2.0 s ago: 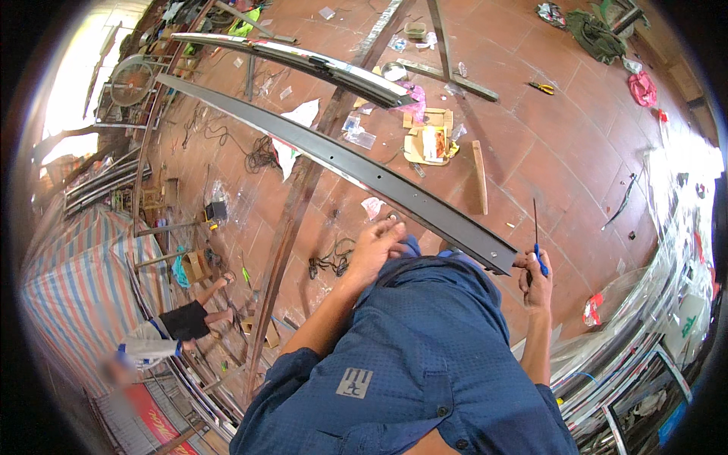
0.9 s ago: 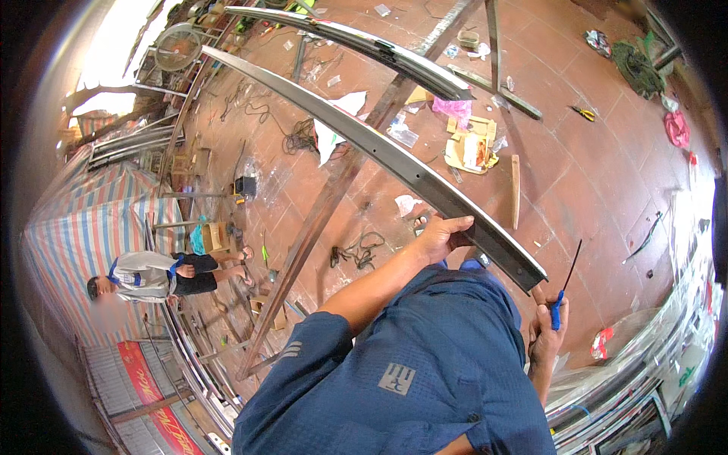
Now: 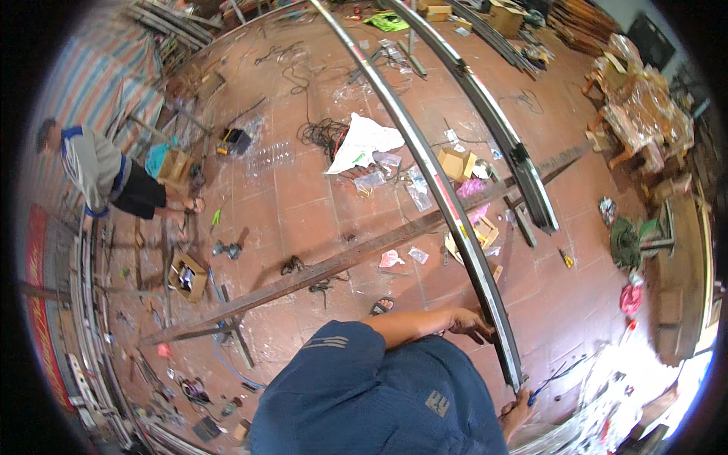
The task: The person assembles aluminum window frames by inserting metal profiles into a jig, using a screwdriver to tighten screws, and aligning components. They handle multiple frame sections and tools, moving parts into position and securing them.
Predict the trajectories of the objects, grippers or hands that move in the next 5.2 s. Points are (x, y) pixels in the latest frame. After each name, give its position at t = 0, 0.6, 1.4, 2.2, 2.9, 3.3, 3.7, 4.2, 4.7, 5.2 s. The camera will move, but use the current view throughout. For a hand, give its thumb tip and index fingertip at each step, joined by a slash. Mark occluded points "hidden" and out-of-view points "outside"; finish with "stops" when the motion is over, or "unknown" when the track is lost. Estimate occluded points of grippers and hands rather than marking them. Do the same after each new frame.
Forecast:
long black aluminum profile with white label strip: (438, 182) (420, 137) (446, 196) (446, 223) stops
blue T-handle hex screwdriver: (538, 390) (544, 388) (552, 384) (502, 422) (483, 400) (483, 405) (482, 417) (490, 418) (524, 429) (529, 423)
left hand: (493, 333)/(502, 331) (515, 312)/(519, 309) (502, 310)/(511, 297) (476, 362)/(473, 367) (496, 390)/(486, 399) (507, 395)/(489, 404) (506, 404)/(490, 419) (511, 406)/(503, 410) (509, 404)/(511, 397) (510, 411)/(509, 406)
right hand: (528, 391)/(528, 392) (537, 381)/(537, 384) (541, 372)/(541, 365) (503, 427)/(499, 414) (481, 419)/(484, 408) (506, 408)/(514, 397) (502, 415)/(527, 404) (501, 429)/(521, 424) (517, 428)/(520, 424) (524, 421)/(525, 416)

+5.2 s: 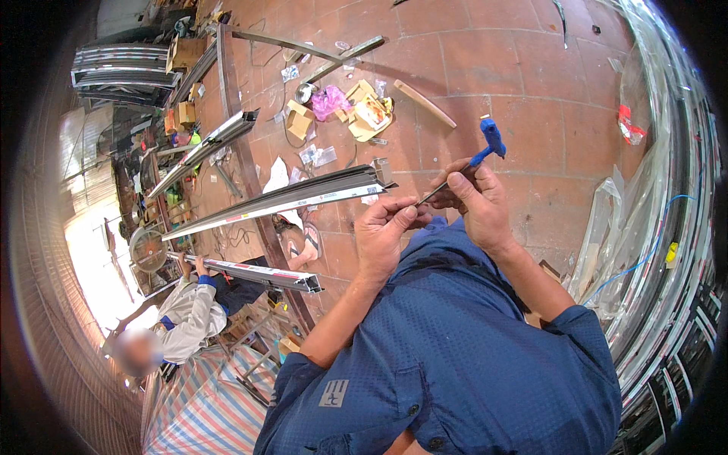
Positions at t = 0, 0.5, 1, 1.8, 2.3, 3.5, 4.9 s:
long black aluminum profile with white label strip: (267, 204) (267, 204) (267, 204) (262, 205) (260, 205) (260, 206) (248, 210)
blue T-handle hex screwdriver: (474, 162) (473, 157) (442, 149) (441, 144) (443, 151) (445, 151) (452, 141)
left hand: (409, 207)/(411, 199) (405, 183)/(401, 179) (367, 155)/(365, 150) (352, 165)/(351, 166) (353, 165)/(352, 165) (351, 165)/(352, 164) (356, 163)/(356, 166)
right hand: (456, 177)/(449, 171) (444, 165)/(441, 162) (423, 149)/(422, 150) (420, 146)/(420, 140) (422, 149)/(421, 147) (411, 147)/(410, 145) (412, 145)/(412, 148)

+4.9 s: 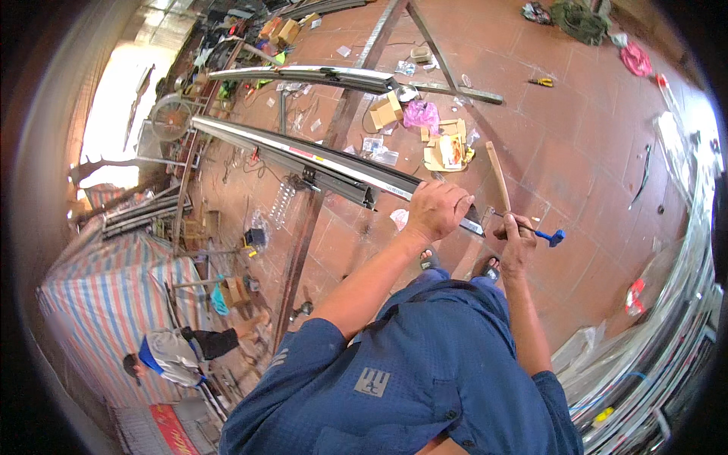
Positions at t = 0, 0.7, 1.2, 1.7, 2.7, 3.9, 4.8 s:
long black aluminum profile with white label strip: (318, 156) (279, 153) (284, 150) (278, 130) (284, 114) (299, 99) (296, 101)
blue T-handle hex screwdriver: (539, 234) (546, 237) (446, 234) (454, 205) (422, 178) (448, 160) (392, 172)
black aluminum profile with hinges and red tie: (279, 159) (279, 159) (270, 157) (263, 143) (279, 122) (289, 120) (294, 113)
left hand: (470, 199)/(464, 200) (432, 182)/(439, 171) (297, 149)/(278, 150) (300, 129)/(283, 131) (298, 114)/(303, 122) (316, 118)/(322, 120) (317, 103)/(321, 113)
right hand: (511, 215)/(506, 217) (515, 196)/(510, 197) (432, 210)/(447, 188) (438, 176)/(454, 161) (405, 152)/(420, 143) (430, 128)/(440, 132) (382, 149)/(391, 126)

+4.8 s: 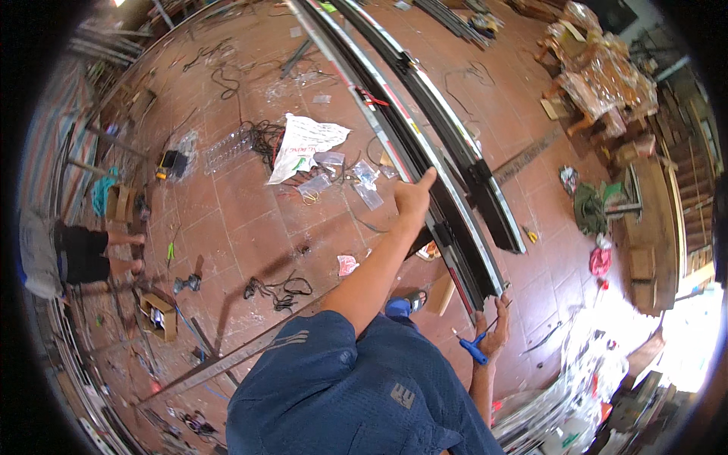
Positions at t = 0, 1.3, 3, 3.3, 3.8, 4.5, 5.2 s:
long black aluminum profile with white label strip: (427, 154) (365, 98) stops
blue T-handle hex screwdriver: (477, 344) (476, 327) (480, 329) (476, 326) (476, 324) (478, 325) (509, 231)
black aluminum profile with hinges and red tie: (396, 148) (397, 112) (401, 113) (400, 110) (399, 108) (403, 110) (385, 105)
left hand: (434, 173)/(416, 174) (440, 176)/(403, 169) (443, 178)/(406, 172) (443, 174)/(405, 168) (442, 175)/(402, 168) (443, 174)/(407, 168) (441, 154)/(392, 145)
right hand: (479, 313)/(498, 299) (477, 305)/(494, 288) (481, 310)/(500, 290) (477, 305)/(497, 286) (479, 304)/(498, 285) (478, 304)/(497, 286) (505, 209)/(519, 199)

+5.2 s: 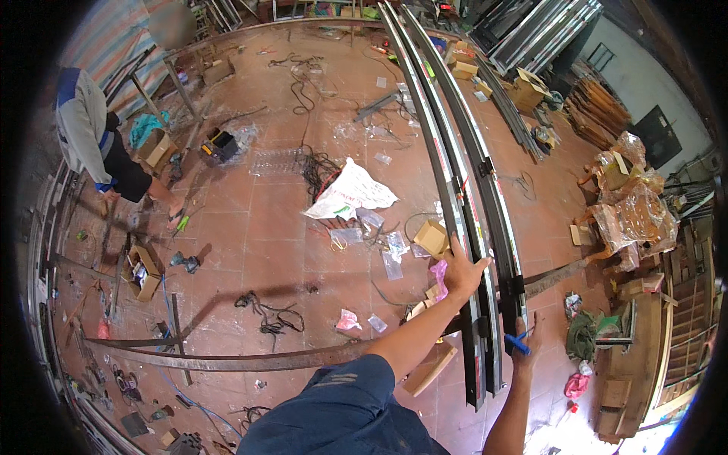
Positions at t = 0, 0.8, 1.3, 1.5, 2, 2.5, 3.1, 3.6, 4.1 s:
blue T-handle hex screwdriver: (519, 340) (525, 318) (518, 319) (522, 319) (528, 312) (553, 346) outside (462, 444) outside
black aluminum profile with hinges and red tie: (447, 196) (447, 173) stops
left hand: (488, 261)/(450, 238) (489, 256)/(454, 228) (478, 263)/(451, 238) (432, 326)/(420, 310) (392, 355)/(378, 330) (386, 372)/(376, 346) outside outside outside
right hand: (522, 322)/(534, 316) (520, 313)/(523, 299) (516, 307)/(516, 305) (518, 304)/(516, 309) (532, 303)/(523, 296) (563, 328)/(551, 316) outside (449, 454)/(444, 453) outside

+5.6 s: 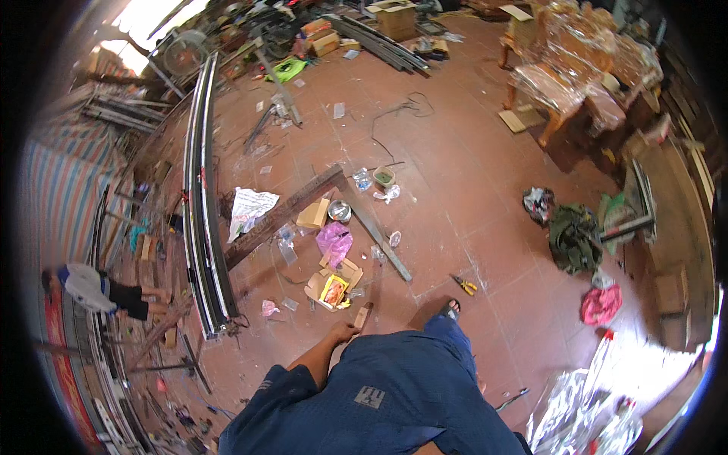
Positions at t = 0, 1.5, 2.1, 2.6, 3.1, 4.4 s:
blue T-handle hex screwdriver: hidden (462, 139) (411, 191) (387, 241) (381, 236) (349, 238)
left hand: (361, 329)/(355, 330) (429, 165)/(428, 174) (420, 185)/(424, 193) (397, 237)/(404, 243) (390, 231)/(395, 234) (408, 212)/(415, 216)
right hand: (477, 369)/(472, 374) (472, 139)/(479, 146) (445, 140)/(450, 144) (456, 121)/(462, 128) (457, 130)/(463, 137) (415, 100)/(420, 105)

